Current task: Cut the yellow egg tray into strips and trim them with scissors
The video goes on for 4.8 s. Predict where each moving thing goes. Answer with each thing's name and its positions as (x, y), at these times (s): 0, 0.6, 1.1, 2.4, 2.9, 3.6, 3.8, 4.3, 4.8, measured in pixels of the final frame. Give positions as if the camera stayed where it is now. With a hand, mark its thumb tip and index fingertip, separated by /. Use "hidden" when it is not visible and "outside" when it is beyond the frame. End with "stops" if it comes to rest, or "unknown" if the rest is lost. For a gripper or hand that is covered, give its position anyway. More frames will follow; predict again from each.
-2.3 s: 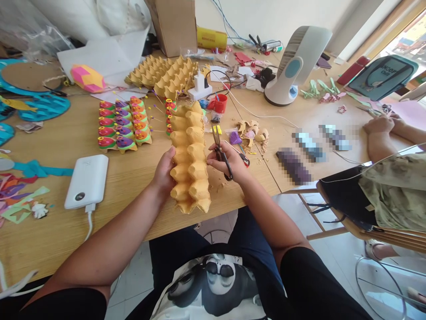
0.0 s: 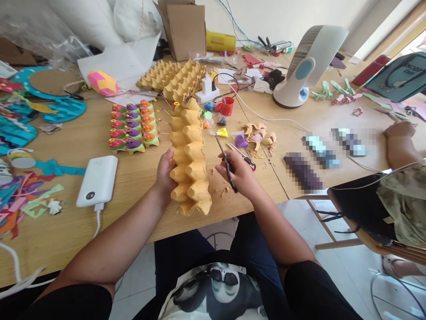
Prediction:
black-handled scissors: (225, 161) (219, 193) (217, 191) (219, 189) stops
right hand: (210, 169)/(217, 162) (213, 198)/(214, 192) (211, 194)/(212, 188) stops

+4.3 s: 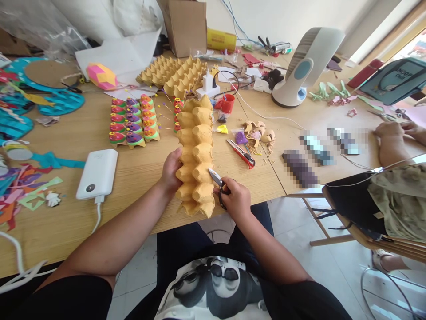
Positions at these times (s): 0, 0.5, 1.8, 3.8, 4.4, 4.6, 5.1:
yellow egg tray strip: (196, 157) (195, 156) (191, 150) hidden (190, 157) (188, 155) (189, 151)
black-handled scissors: (221, 185) (219, 183) (220, 182) (213, 178) (213, 179) (214, 176) (222, 164)
right hand: (215, 187)/(216, 183) (214, 188)/(215, 183) (215, 187)/(216, 183) (205, 182)/(206, 173) (203, 185)/(208, 176) (205, 181)/(209, 174) (209, 170)/(215, 165)

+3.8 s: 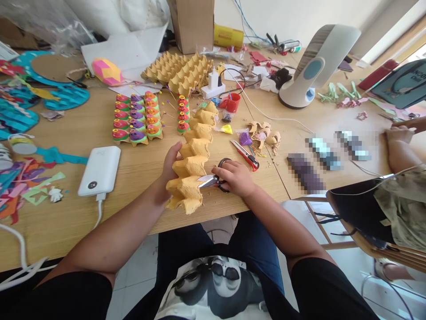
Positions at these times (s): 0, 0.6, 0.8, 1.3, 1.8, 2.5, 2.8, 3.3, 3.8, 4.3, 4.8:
black-handled scissors: (215, 180) (215, 180) (216, 177) (225, 165) (225, 168) (226, 168) (231, 163) (219, 162) (219, 161) (221, 160) (226, 160)
right hand: (207, 183)/(208, 174) (205, 186)/(210, 176) (207, 182)/(211, 174) (212, 171)/(218, 166) (210, 184)/(216, 167) (212, 174)/(215, 167) (215, 169)/(219, 160) (214, 171)/(214, 159) (217, 168)/(215, 160) (217, 167)/(217, 161) (217, 164)/(221, 159)

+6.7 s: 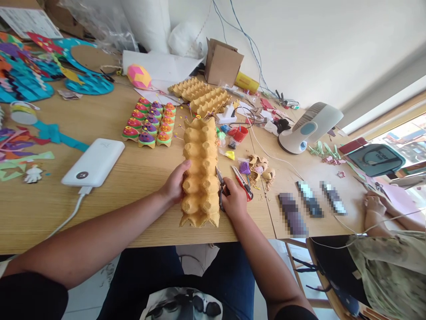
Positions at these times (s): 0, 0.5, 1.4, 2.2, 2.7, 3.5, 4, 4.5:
yellow egg tray strip: (200, 172) (200, 173) (199, 174) (197, 173) (192, 183) (188, 188) (187, 187) (185, 184)
black-handled scissors: (222, 184) (222, 184) (224, 190) (228, 187) (229, 184) (234, 182) stops
left hand: (193, 161)/(206, 161) (192, 161)/(204, 161) (193, 160)/(206, 160) (190, 156)/(203, 158) (195, 160)/(200, 173) (198, 165)/(201, 178) stops
right hand: (218, 190)/(217, 183) (217, 190)/(218, 184) (213, 190)/(217, 193) (224, 187)/(219, 189) (220, 184)/(224, 180) (235, 179)/(234, 174) (231, 178)/(235, 176) (225, 183)/(234, 177)

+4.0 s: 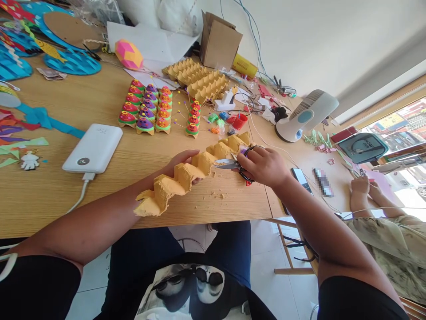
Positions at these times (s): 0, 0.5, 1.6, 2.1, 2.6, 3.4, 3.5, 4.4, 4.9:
yellow egg tray strip: (190, 172) (189, 170) (193, 173) (194, 176) (193, 175) (205, 175) stops
black-handled scissors: (236, 164) (235, 166) (240, 172) (234, 177) (231, 178) (234, 194) (232, 195) (228, 196) (226, 194)
left hand: (201, 151)/(203, 163) (200, 151)/(202, 165) (203, 154)/(206, 165) (203, 154)/(205, 169) (204, 153)/(207, 165) (205, 154)/(212, 149) stops
right hand: (234, 163)/(237, 162) (228, 168)/(236, 163) (231, 175)/(238, 167) (225, 182)/(234, 175) (221, 181)/(230, 177) (220, 192)/(226, 195) (218, 194)/(225, 194) (214, 200)/(219, 195) (213, 199)/(217, 195)

